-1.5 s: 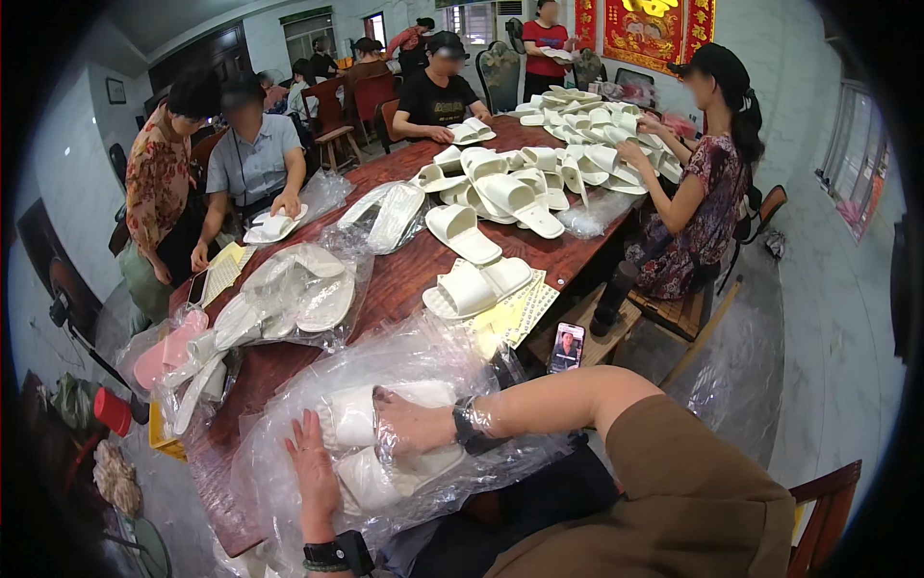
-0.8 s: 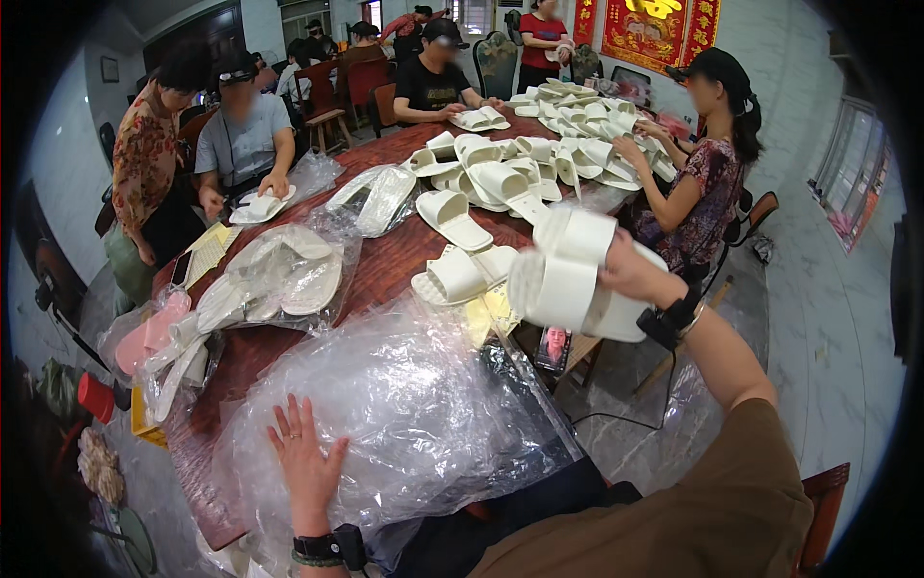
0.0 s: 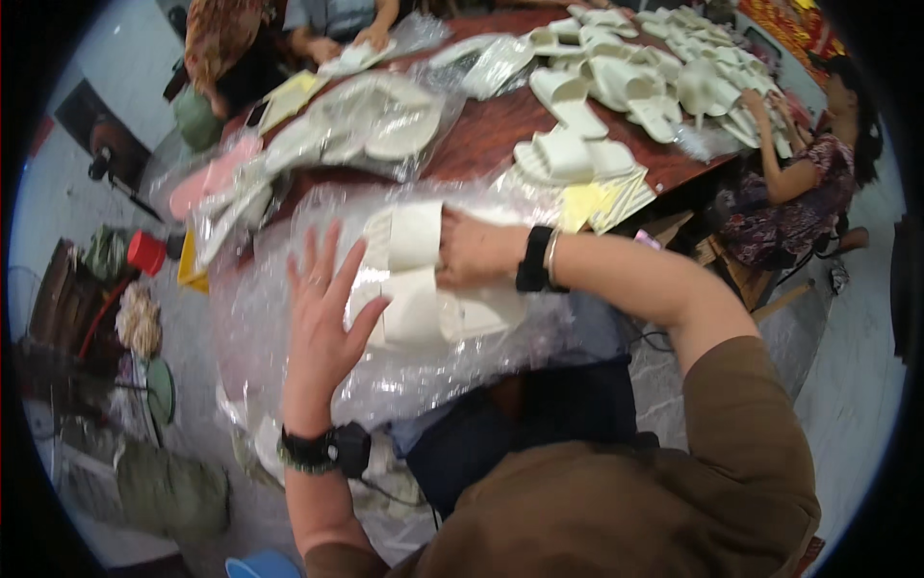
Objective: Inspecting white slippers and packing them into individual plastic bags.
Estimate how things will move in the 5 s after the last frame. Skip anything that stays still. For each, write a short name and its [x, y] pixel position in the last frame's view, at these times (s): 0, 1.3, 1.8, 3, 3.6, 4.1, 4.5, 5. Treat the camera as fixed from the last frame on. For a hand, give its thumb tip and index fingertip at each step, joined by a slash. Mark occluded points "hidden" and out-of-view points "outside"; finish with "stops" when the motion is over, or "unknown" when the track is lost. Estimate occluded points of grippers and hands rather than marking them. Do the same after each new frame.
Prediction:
left hand: [376, 297]/[363, 241] [395, 291]/[366, 252] [398, 293]/[366, 251] [398, 294]/[366, 252] [394, 293]/[366, 251] [395, 294]/[366, 252] [396, 296]/[363, 254] [379, 296]/[353, 252]
right hand: [434, 281]/[412, 252] [482, 319]/[475, 308] [472, 319]/[467, 315] [522, 228]/[518, 225] [500, 234]/[493, 219] [503, 229]/[498, 212] [485, 220]/[490, 211] [437, 284]/[437, 274]

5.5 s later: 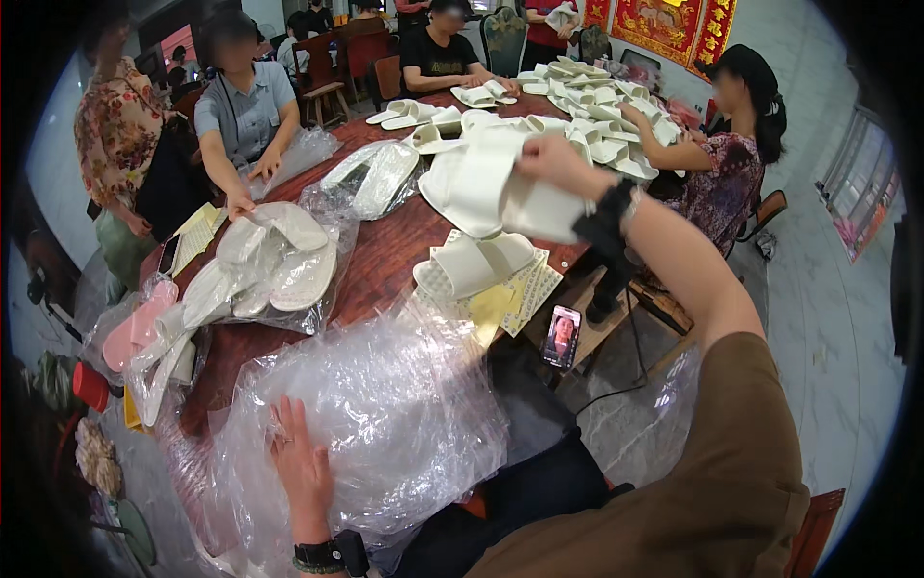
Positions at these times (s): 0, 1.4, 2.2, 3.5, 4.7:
stack of clear plastic bags: [368, 419] [355, 457] [334, 457] [340, 485] [369, 506]
left hand: [324, 444]/[293, 401] [410, 570]/[418, 570] [393, 510]/[338, 479] [422, 515]/[374, 480] outside/[400, 568]
right hand: [514, 165]/[520, 167] [365, 375]/[361, 343] [328, 383]/[345, 362] [363, 476]/[327, 417] [399, 465]/[363, 460]

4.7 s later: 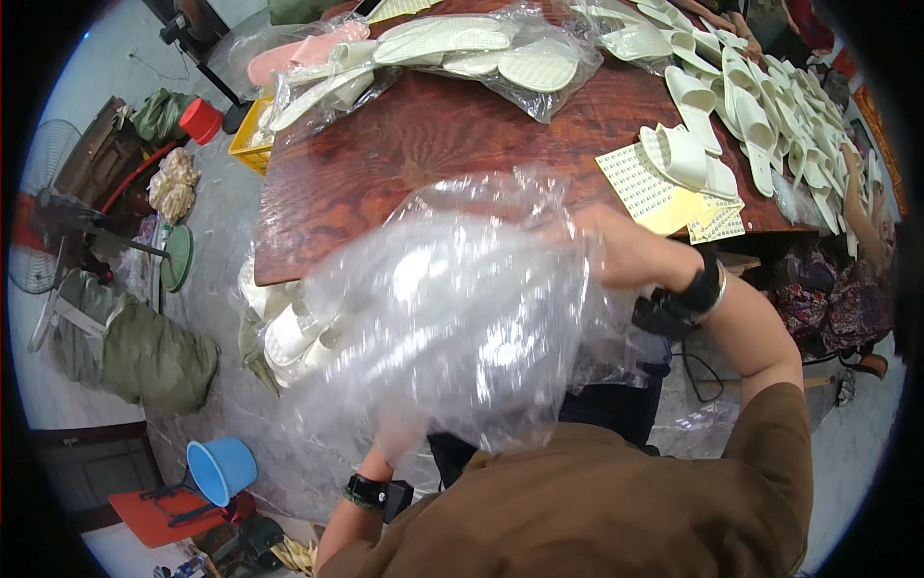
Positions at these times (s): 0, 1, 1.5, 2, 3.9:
stack of clear plastic bags: [450, 311] [530, 120] [759, 24] [798, 82] hidden
left hand: [435, 411]/[434, 389] [371, 305]/[368, 277] [420, 222]/[420, 191] [440, 215]/[428, 184] [447, 225]/[442, 197]
right hand: [554, 275]/[522, 248] [763, 110]/[737, 67] [826, 72]/[815, 56] [847, 125]/[845, 118] [710, 148]/[716, 122]

